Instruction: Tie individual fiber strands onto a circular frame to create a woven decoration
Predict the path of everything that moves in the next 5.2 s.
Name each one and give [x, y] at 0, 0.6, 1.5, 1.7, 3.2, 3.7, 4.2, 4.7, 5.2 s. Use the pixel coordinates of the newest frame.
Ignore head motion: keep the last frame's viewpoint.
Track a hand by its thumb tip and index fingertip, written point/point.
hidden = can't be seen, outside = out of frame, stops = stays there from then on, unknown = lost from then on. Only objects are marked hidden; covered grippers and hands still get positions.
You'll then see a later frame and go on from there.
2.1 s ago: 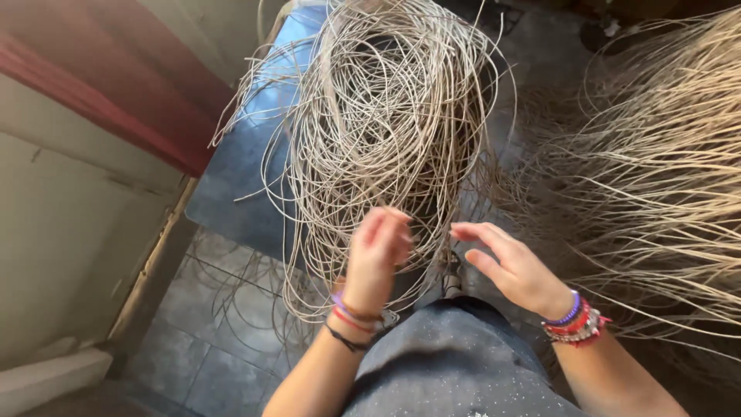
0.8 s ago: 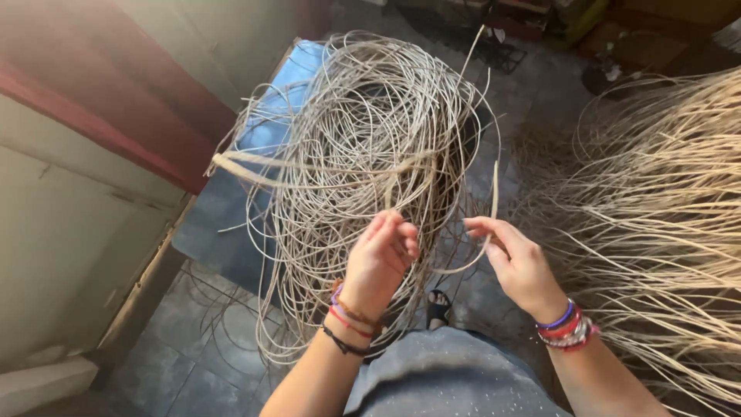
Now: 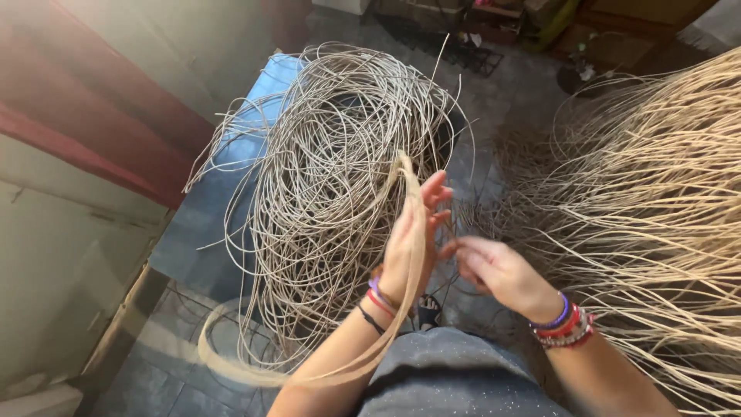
long tan fiber strand: [411, 208] [413, 218] [421, 191] [434, 215] [402, 209] [425, 215] [430, 217] [421, 216] [427, 229]
left hand: [421, 206]/[439, 175] [415, 194]/[434, 203] [364, 178]/[377, 179] [413, 193]/[434, 199] [409, 259]/[421, 235] [418, 223]/[413, 216] [395, 230]/[388, 228] [380, 233]/[380, 232] [370, 231]/[364, 234]
right hand: [463, 250]/[442, 250] [435, 256]/[435, 250] [475, 253]/[466, 256] [431, 240]/[422, 243] [422, 210]/[415, 216] [436, 222]/[448, 239] [482, 209]/[477, 216] [504, 188]/[487, 196] [489, 223]/[479, 223]

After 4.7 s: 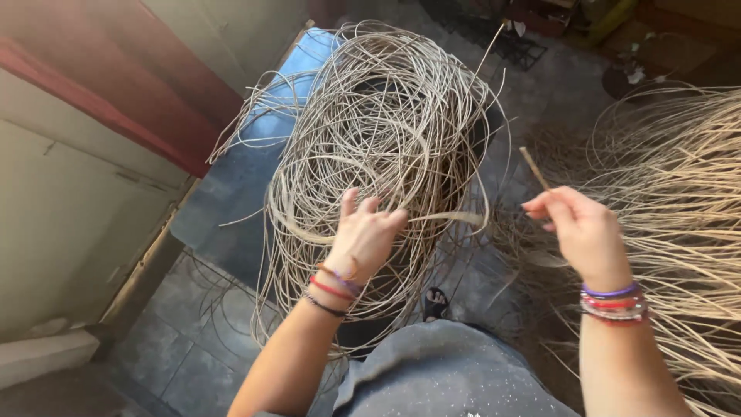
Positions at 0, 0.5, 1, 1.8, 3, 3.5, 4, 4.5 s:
long tan fiber strand: [452, 217] [456, 230] [451, 229] [437, 235] [459, 274] [510, 363] outside outside
left hand: [405, 229]/[405, 227] [396, 226]/[389, 228] [394, 225]/[392, 235] [374, 223]/[372, 225] [446, 258]/[459, 256] [510, 337]/[487, 353] [594, 410]/[594, 357] outside
right hand: [545, 198]/[525, 205] [522, 233]/[511, 231] [517, 233]/[507, 235] [509, 244]/[497, 245] [480, 287]/[461, 298] [526, 388]/[508, 390] outside outside

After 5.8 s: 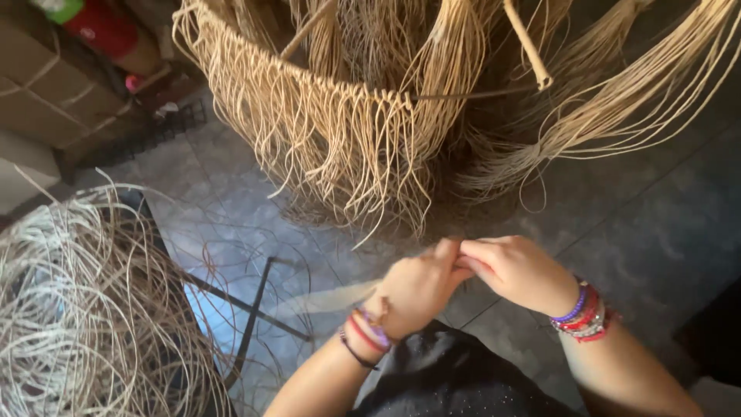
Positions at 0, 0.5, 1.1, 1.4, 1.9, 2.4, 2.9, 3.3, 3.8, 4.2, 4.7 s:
long tan fiber strand: [457, 249] [447, 224] [455, 167] [455, 147] [444, 64] [469, 111] [487, 107] [469, 114] [475, 129] [487, 121] [477, 120]
left hand: [463, 272]/[452, 243] [461, 248]/[446, 220] [406, 165]/[408, 164] [411, 163]/[412, 162] [459, 156]/[456, 137] [466, 154]/[460, 161] [487, 93]/[469, 84] [486, 157]/[487, 143] [480, 197]/[454, 139] [475, 171]/[471, 185] [499, 159]/[502, 147]
right hand: [473, 260]/[455, 247] [455, 236]/[450, 235] [510, 183]/[494, 183] [508, 147]/[500, 146] [497, 74]/[489, 58] [494, 130]/[488, 102] [492, 137]/[494, 128] [485, 137]/[482, 141] [488, 129]/[489, 125] [497, 128]/[498, 120] [493, 134]/[486, 121]

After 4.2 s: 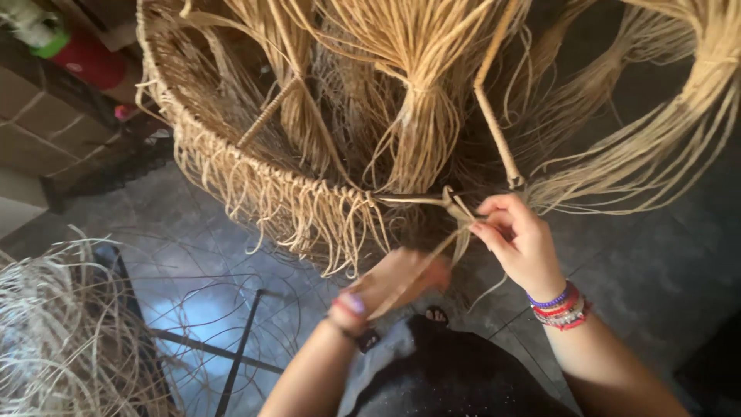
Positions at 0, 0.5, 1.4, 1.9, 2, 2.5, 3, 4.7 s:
long tan fiber strand: [459, 218] [444, 223] [433, 235] [430, 232] [431, 236] [414, 232] [404, 230] [396, 216]
left hand: [446, 274]/[443, 285] [470, 269]/[474, 251] [452, 302]/[442, 311] [445, 240]/[453, 254] [445, 243]/[453, 251] [435, 255]/[432, 279] [394, 252]/[402, 233] [386, 265]/[411, 292]
right hand: [469, 226]/[471, 217] [465, 236]/[457, 222] [454, 243]/[447, 234] [454, 240]/[449, 230] [452, 240]/[447, 233] [440, 243]/[435, 236] [422, 256]/[420, 254] [412, 289]/[397, 269]

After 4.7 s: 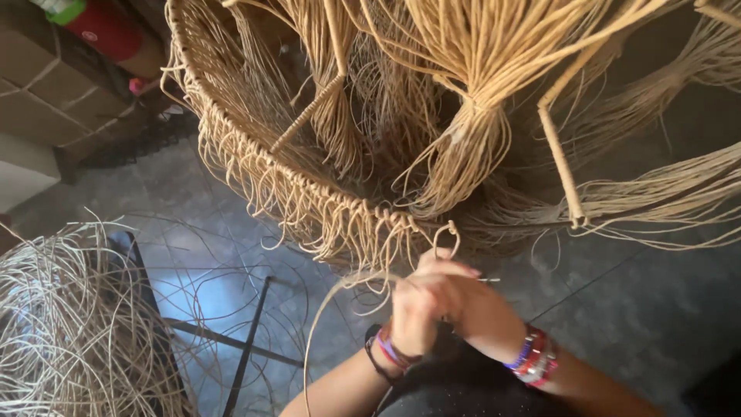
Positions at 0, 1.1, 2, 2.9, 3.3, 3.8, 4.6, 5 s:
long tan fiber strand: [446, 241] [352, 239] [352, 225] [308, 243] [284, 226] [284, 226] hidden hidden
circular frame with fiber fringe: [394, 122] [356, 127] [367, 120] [360, 101] [352, 96] [379, 109] stops
left hand: [424, 286]/[447, 316] [382, 280]/[376, 280] [384, 226]/[371, 222] [378, 231]/[396, 199] [365, 224]/[366, 209] [372, 206]/[334, 170] [187, 324]/[197, 304] outside
right hand: [438, 303]/[424, 281] [408, 231]/[447, 231] [423, 231]/[434, 226] [410, 231]/[425, 226] [409, 231]/[424, 228] [408, 220]/[412, 216] [265, 330]/[222, 316] outside

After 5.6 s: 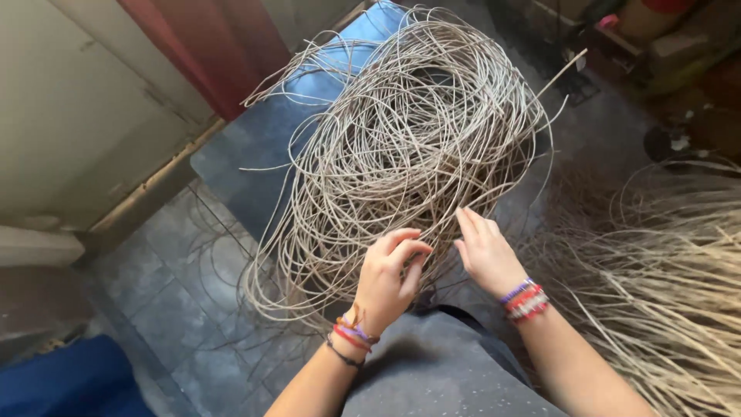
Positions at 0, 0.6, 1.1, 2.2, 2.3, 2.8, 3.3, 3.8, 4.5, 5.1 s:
long tan fiber strand: hidden [473, 164] [453, 213] [476, 211] [472, 201] [455, 194] [447, 197] [447, 195] [472, 232] [550, 314]
left hand: [421, 256]/[429, 251] [438, 223]/[454, 213] [386, 163]/[408, 160] [433, 158]/[461, 163] [397, 140]/[416, 146] [366, 143]/[386, 146] [352, 139]/[369, 131] [373, 149]/[405, 131] [430, 198]/[451, 216] [569, 325]/[568, 353]
right hand: [456, 241]/[457, 210] [476, 186]/[474, 178] [501, 218]/[486, 211] [499, 237]/[489, 237] [520, 239]/[513, 239] [513, 224]/[509, 238] [509, 233]/[502, 240] [490, 221]/[473, 231] [526, 284]/[502, 279] [568, 391]/[543, 389]

